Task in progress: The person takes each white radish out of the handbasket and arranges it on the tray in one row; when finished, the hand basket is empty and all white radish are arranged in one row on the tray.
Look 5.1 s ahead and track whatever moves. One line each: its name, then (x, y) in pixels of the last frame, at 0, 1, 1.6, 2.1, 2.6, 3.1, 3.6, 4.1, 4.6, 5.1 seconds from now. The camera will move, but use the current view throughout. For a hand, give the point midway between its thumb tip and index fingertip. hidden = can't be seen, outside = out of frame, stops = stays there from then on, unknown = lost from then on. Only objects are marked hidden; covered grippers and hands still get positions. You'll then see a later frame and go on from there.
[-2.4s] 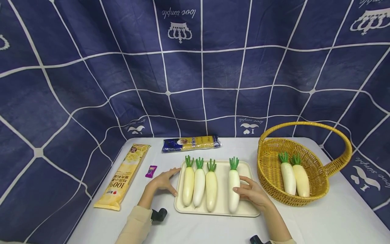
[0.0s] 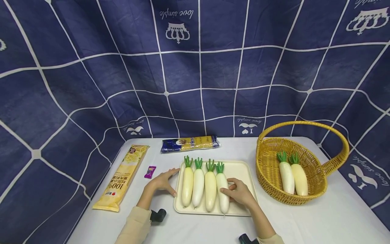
white radish with green top: (287, 176) (287, 176) (287, 176) (287, 176) (286, 176) (278, 175) (278, 174) (279, 167) (283, 165) (284, 166)
right hand: (223, 188) (237, 184) (270, 167) (285, 166) (288, 169) (280, 174) (280, 175) (284, 169) (289, 167) (289, 168)

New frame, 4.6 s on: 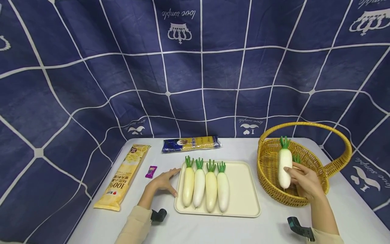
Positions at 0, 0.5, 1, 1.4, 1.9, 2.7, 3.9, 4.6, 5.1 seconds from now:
white radish with green top: (285, 166) (285, 167) (278, 175) (265, 181) (249, 187) (241, 190) (235, 191) stops
right hand: (290, 168) (290, 169) (283, 176) (270, 183) (252, 188) (242, 191) (235, 191) (243, 191) (263, 177)

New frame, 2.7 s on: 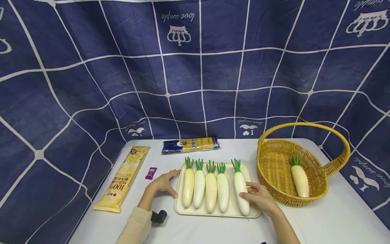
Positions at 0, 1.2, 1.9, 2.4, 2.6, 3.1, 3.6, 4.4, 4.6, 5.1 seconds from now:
cream-colored radish with green top: (300, 179) (300, 179) (300, 179) (300, 179) (300, 179) (300, 179) (300, 179) (300, 179) (299, 177) (297, 164)
right hand: (242, 192) (235, 192) (243, 191) (262, 177) (274, 172) (294, 167) (299, 171) (300, 174) (300, 172) (300, 160)

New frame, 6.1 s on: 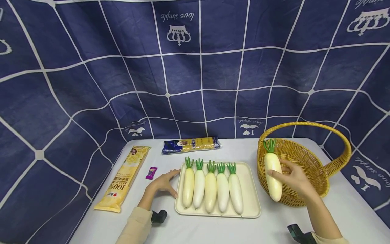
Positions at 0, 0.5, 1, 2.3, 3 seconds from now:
cream-colored radish with green top: (273, 174) (261, 181) (246, 186) (246, 190) hidden
right hand: (275, 168) (262, 175) (246, 179) (249, 185) unknown

